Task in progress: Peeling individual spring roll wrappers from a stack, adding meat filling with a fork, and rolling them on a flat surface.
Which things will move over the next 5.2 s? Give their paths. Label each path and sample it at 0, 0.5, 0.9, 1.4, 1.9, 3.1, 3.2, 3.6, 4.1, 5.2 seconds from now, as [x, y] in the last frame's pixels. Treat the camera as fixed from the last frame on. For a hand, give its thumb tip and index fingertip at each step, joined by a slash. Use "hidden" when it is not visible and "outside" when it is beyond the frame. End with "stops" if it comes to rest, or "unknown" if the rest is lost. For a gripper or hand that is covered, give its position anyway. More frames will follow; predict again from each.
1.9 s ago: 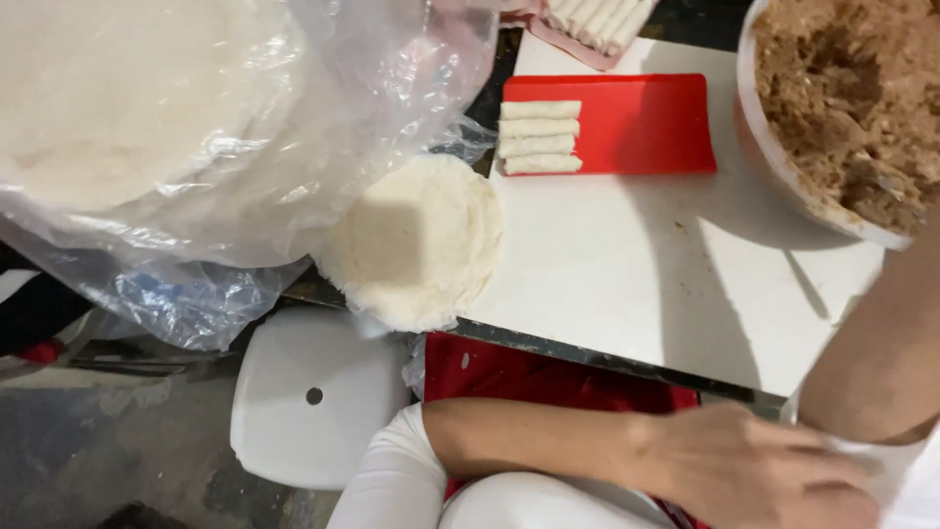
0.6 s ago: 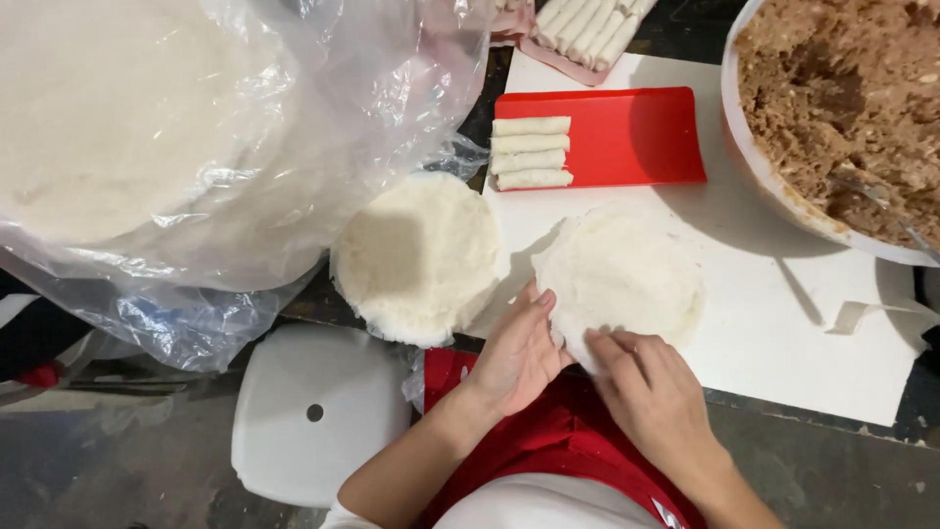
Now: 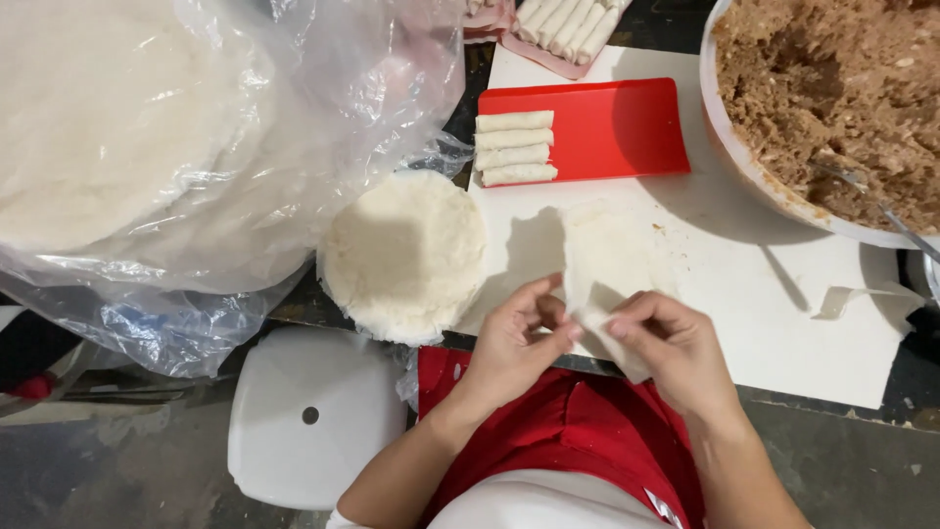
metal fork: [887, 213] [887, 213] [887, 213] [887, 213] [887, 213] [887, 213] [887, 213] [887, 213] [887, 213] [851, 177]
thin spring roll wrapper: [614, 287] [615, 289] [618, 310] [635, 326] [691, 289] [598, 315] [598, 315] [613, 317] [603, 316] [614, 322]
thin spring roll wrapper: hidden hidden hidden [587, 337] [468, 289] [411, 252] stops
left hand: [574, 331]/[559, 273] [584, 323]/[568, 317] [601, 325]/[580, 273] [557, 300]/[570, 280] [417, 246]/[413, 240] [582, 342]/[595, 354] [581, 341]/[592, 358] [599, 355]/[612, 366] [599, 351]/[607, 359] [583, 338]/[599, 360]
right hand: [610, 326]/[617, 330] [613, 333]/[639, 329] [629, 318]/[636, 306] [650, 304]/[651, 283] [748, 266]/[761, 282] unknown

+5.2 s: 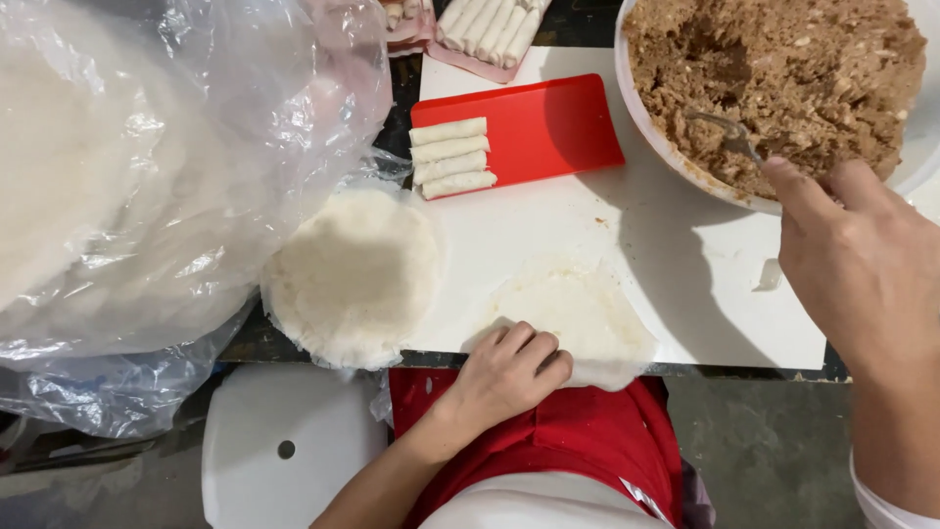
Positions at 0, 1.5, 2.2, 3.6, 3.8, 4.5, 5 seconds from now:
metal fork: [758, 159] [651, 337] [837, 173] [793, 182] stops
thin spring roll wrapper: [567, 323] [567, 323] [569, 318] [572, 311] [580, 313] [573, 299] [571, 292]
left hand: [538, 339]/[555, 359] [565, 336]/[544, 327] [573, 336]/[567, 338] [532, 338]/[543, 325] [547, 345]/[562, 341] [567, 313]/[556, 308] [547, 296]/[546, 295]
right hand: [801, 189]/[777, 155] [726, 368]/[682, 330] [881, 240]/[869, 202] [589, 362]/[593, 333] [644, 365]/[624, 339] [589, 322]/[586, 312] [602, 301]/[589, 289]

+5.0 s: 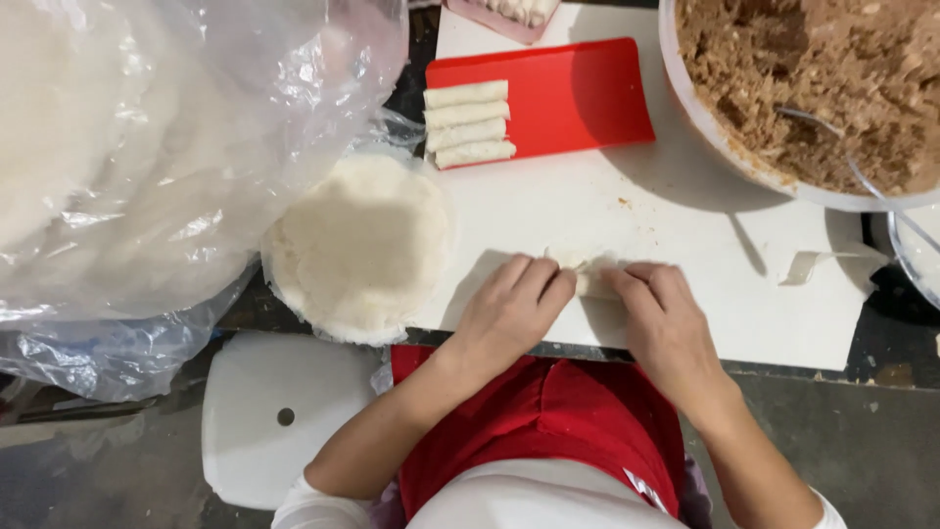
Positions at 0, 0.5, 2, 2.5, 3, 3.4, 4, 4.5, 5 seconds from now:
thin spring roll wrapper: [587, 278] [585, 265] [472, 79] stops
thin spring roll wrapper: [360, 247] [360, 247] [360, 247] [360, 247] [356, 253] [518, 319] [622, 286] [597, 286] [584, 303]
left hand: [562, 282]/[561, 280] [554, 263]/[564, 258] [500, 189]/[458, 87] unknown
right hand: [620, 290]/[607, 276] [623, 276]/[602, 256] [554, 100]/[520, 75] unknown

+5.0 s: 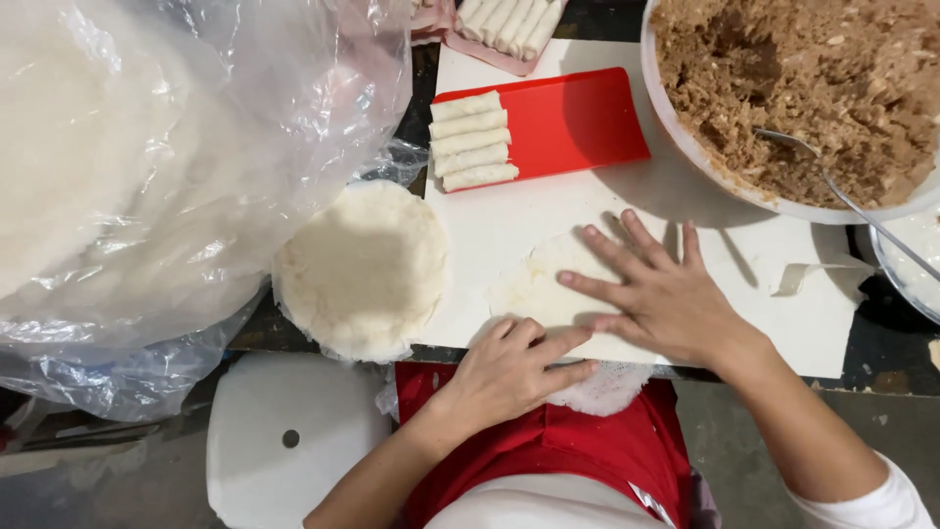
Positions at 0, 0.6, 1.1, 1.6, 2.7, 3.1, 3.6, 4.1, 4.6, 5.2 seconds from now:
metal fork: [834, 188] [834, 188] [844, 157] [783, 175] [664, 346] [658, 333] [640, 340] [845, 174] [835, 201] [835, 201]
thin spring roll wrapper: [580, 316] [580, 312] [580, 311] [580, 311] [580, 311] [580, 311] [580, 311] [599, 287] [580, 296] [590, 296]
left hand: [572, 357]/[590, 366] [583, 353]/[585, 350] [561, 334]/[575, 346] [556, 335]/[577, 342] [540, 326]/[540, 334] [577, 350]/[573, 343] [570, 368]/[565, 374] [595, 278]/[570, 273] [572, 350]/[572, 330] [551, 347]/[553, 328]
right hand: [589, 308]/[562, 250] [626, 303]/[604, 245] [899, 228]/[888, 141] [829, 190]/[795, 167] [735, 378]/[685, 332] [750, 380]/[692, 326] [728, 388]/[645, 334] [887, 173]/[873, 215] [595, 357]/[596, 328] [571, 337]/[553, 332]

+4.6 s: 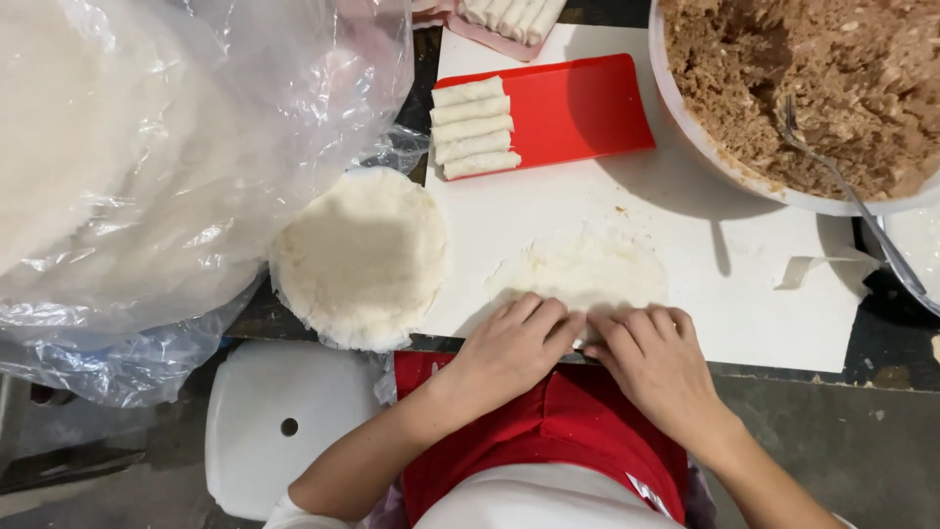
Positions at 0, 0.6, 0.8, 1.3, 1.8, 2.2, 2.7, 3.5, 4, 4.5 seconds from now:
thin spring roll wrapper: [580, 287] [590, 286] [593, 283] [582, 281] [581, 270] [586, 264] [587, 246] [531, 90] [486, 80] [458, 91]
left hand: [572, 340]/[572, 320] [550, 337]/[553, 317] [549, 323]/[570, 322] [574, 333]/[572, 305] [568, 302]/[557, 302] [560, 271]/[561, 267] [552, 247]/[558, 244] [529, 176]/[467, 65] [530, 182]/[479, 99] [476, 108]/[416, 25]
right hand: [594, 348]/[596, 319] [570, 327]/[552, 322] [620, 330]/[618, 300] [605, 338]/[585, 309] [600, 309]/[592, 284] [622, 286]/[607, 267] [621, 264]/[606, 247] [569, 107]/[559, 93] [520, 71]/[510, 66] [474, 180]/[439, 131]

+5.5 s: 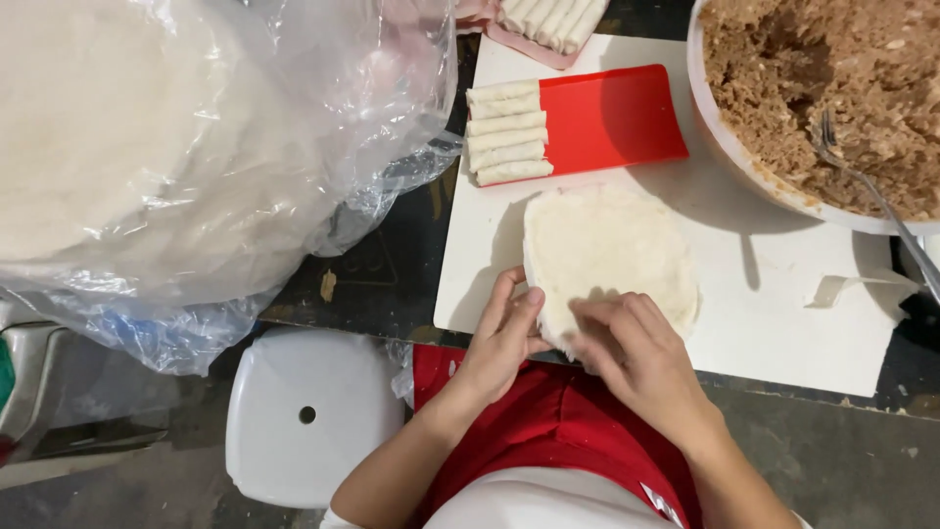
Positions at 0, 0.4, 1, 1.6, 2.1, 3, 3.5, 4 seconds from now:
small stack of round wrappers: [609, 270] [622, 283] [589, 266] [585, 275] [590, 270] [600, 294] [605, 309] [712, 204]
thin round wrapper layer: hidden hidden hidden hidden hidden [549, 344] [520, 318] [373, 249]
left hand: [534, 290]/[541, 270] [565, 316]/[567, 303] [571, 330]/[515, 274] [547, 322]/[504, 261] [553, 340]/[515, 252] [536, 307]/[539, 281] [494, 278]/[498, 263] [466, 293]/[449, 246]
right hand: [575, 338]/[574, 310] [575, 316]/[580, 304] [573, 318]/[582, 328] [547, 345]/[541, 333] [554, 337]/[550, 315] [612, 307]/[598, 272] [619, 268]/[627, 275] [675, 253]/[668, 221]

